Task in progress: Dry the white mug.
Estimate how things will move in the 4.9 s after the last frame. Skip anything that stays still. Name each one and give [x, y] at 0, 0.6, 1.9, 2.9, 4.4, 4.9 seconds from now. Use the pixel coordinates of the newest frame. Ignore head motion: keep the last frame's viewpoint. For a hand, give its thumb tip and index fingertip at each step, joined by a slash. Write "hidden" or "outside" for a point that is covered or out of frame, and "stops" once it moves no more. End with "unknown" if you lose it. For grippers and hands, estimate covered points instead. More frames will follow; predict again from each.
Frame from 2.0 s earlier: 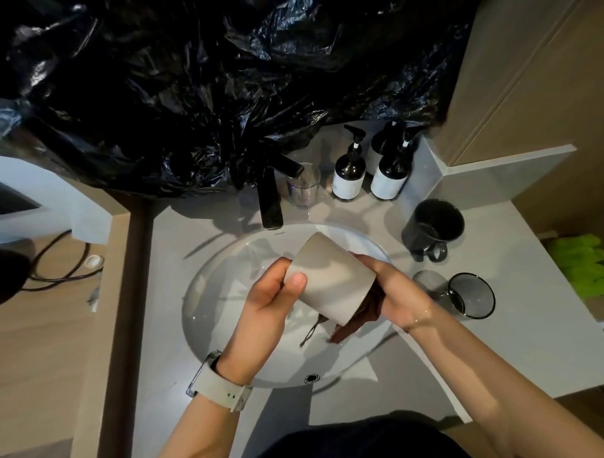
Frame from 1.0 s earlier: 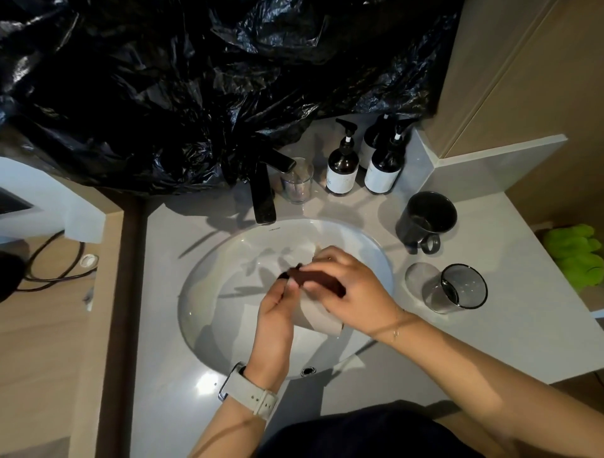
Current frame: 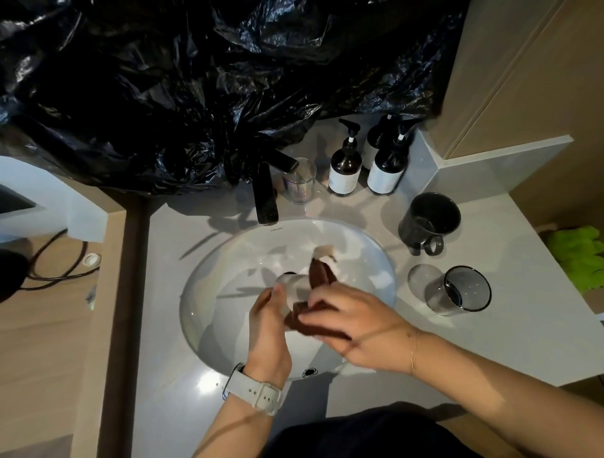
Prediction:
white mug: [298, 296] [318, 298] [300, 279] [315, 268] [318, 276] [460, 237]
brown cloth: [317, 295] [351, 276] [335, 329] [352, 317] [394, 306] [508, 306]
left hand: [281, 283]/[300, 285] [284, 288]/[302, 283] [280, 265]/[286, 284] [348, 300]/[276, 238] [333, 313]/[283, 244] [412, 289]/[387, 228]
right hand: [317, 331]/[301, 313] [336, 256]/[334, 243] [331, 270]/[323, 279] [338, 252]/[313, 271] [344, 262]/[359, 278] [498, 241]/[531, 273]

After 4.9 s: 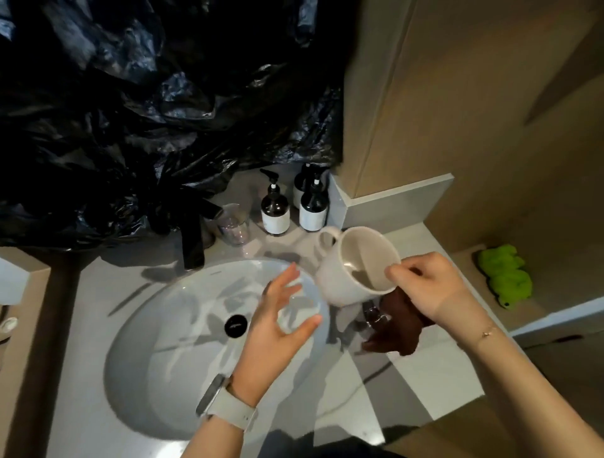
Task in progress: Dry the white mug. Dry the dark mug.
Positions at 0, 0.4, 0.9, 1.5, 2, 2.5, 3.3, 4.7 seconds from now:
white mug: [357, 266] [447, 279] [428, 294] [424, 296] stops
dark mug: [351, 253] [351, 253] [352, 250] [328, 275] [230, 316] [191, 330] [179, 319] [200, 339]
brown cloth: [398, 324] [470, 326] [455, 339] [423, 304] [275, 354] [213, 370] [269, 352] [215, 360]
left hand: [320, 318]/[293, 264] [345, 316]/[349, 305] [369, 275]/[368, 281] [316, 288]/[308, 320] [200, 342]/[184, 370] [160, 310]/[206, 319] [179, 301]/[168, 291] [179, 309]/[207, 317]
right hand: [388, 267]/[410, 292] [467, 282]/[479, 306] [443, 301]/[455, 320] [410, 272]/[405, 276] [251, 313]/[267, 330] [207, 324]/[223, 343] [269, 317]/[264, 320] [197, 351]/[182, 347]

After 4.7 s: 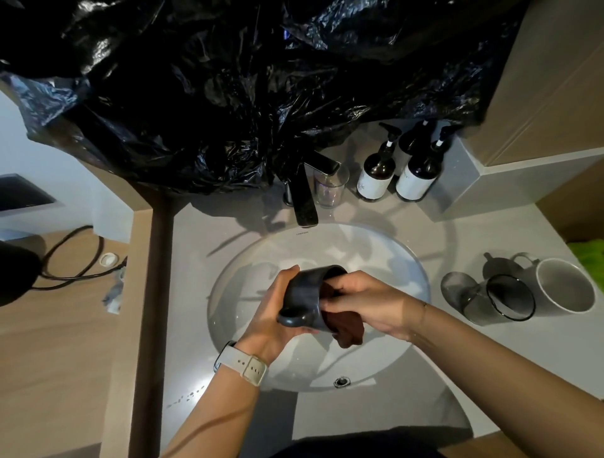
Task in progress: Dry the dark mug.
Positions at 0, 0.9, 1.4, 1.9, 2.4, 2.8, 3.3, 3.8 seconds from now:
dark mug: [310, 298] [304, 299] [295, 298] [288, 295] [306, 304] [313, 305] [314, 317] [300, 293]
brown cloth: [345, 323] [333, 273] [347, 292] [316, 279] [343, 303] [329, 352] [352, 334] [331, 329]
left hand: [299, 266]/[317, 278] [288, 277]/[313, 286] [278, 281]/[292, 289] [277, 277]/[301, 289] [297, 275]/[315, 287] [311, 264]/[321, 278] [311, 280]/[325, 297] [309, 268]/[319, 282]
right hand: [323, 311]/[310, 305] [332, 295]/[322, 264] [359, 259]/[346, 248] [319, 295]/[306, 269] [322, 304]/[326, 275] [317, 310]/[317, 300] [327, 291]/[335, 295] [321, 293]/[333, 296]

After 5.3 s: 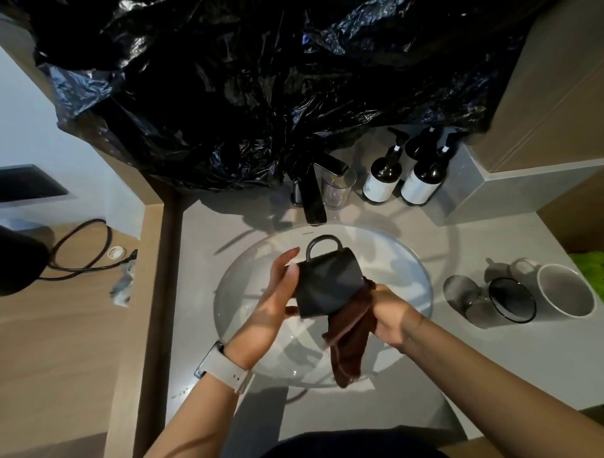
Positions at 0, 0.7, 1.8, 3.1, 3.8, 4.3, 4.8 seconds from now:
dark mug: [327, 281] [303, 276] [342, 323] [352, 336] [348, 329] [334, 316] [341, 323]
brown cloth: [351, 330] [377, 268] [339, 292] [369, 294] [355, 297] [388, 293] [350, 284]
left hand: [305, 258]/[304, 247] [307, 277]/[289, 264] [363, 326]/[331, 285] [359, 351]/[342, 291] [370, 348]/[336, 295] [350, 340]/[315, 289] [361, 348]/[331, 293]
right hand: [345, 296]/[335, 300] [373, 253]/[373, 244] [328, 300]/[318, 281] [346, 294]/[347, 293] [332, 281]/[350, 293] [371, 253]/[374, 270] [342, 268]/[349, 283]

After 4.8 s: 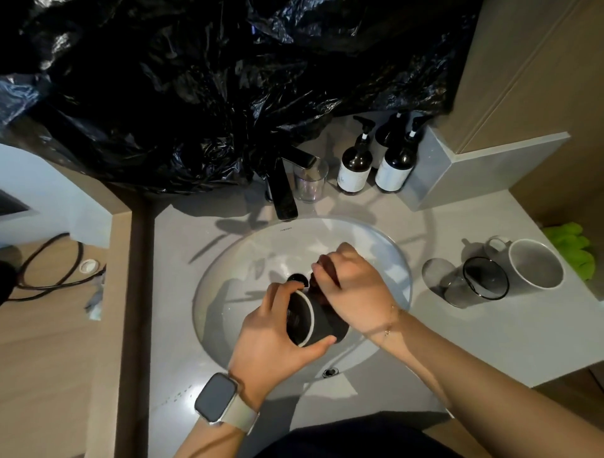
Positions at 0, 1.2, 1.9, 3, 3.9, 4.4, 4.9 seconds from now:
dark mug: [316, 317] [320, 333] [329, 341] [311, 296] [310, 286] [308, 302] [282, 285]
brown cloth: [324, 277] [318, 273] [334, 283] [347, 277] [362, 250] [334, 276] [316, 289]
left hand: [337, 340]/[305, 288] [324, 341]/[308, 293] [338, 348]/[317, 299] [288, 278]/[296, 284] [283, 273]/[302, 277] [285, 283]/[298, 287] [263, 261]/[271, 266]
right hand: [314, 261]/[323, 275] [327, 266]/[318, 266] [319, 297]/[301, 267] [326, 295]/[319, 266] [364, 245]/[357, 232] [328, 283]/[325, 259] [308, 297]/[304, 273]

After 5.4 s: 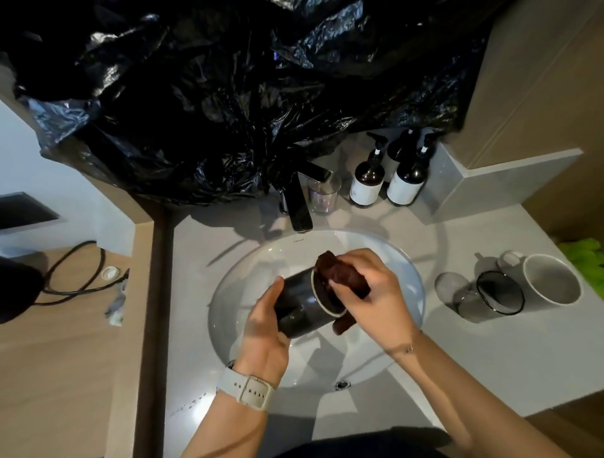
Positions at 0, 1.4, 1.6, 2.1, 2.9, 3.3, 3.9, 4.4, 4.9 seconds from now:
dark mug: [307, 301] [316, 299] [308, 313] [322, 326] [317, 298] [325, 304] [311, 310] [312, 308] [305, 280]
brown cloth: [342, 280] [333, 258] [310, 275] [330, 291] [354, 272] [365, 261] [341, 300] [339, 306] [346, 314]
left hand: [284, 278]/[293, 281] [287, 260]/[306, 277] [278, 265]/[292, 280] [299, 268]/[310, 296] [286, 282]/[311, 281] [302, 300]/[313, 296] [279, 299]/[301, 300] [283, 289]/[304, 294] [315, 278]/[316, 308]
right hand: [332, 284]/[328, 265] [328, 252]/[317, 254] [309, 277]/[309, 267] [315, 297]/[318, 277] [336, 282]/[348, 265] [370, 272]/[373, 243] [334, 310]/[329, 279] [325, 307]/[330, 264] [328, 263]/[304, 284]

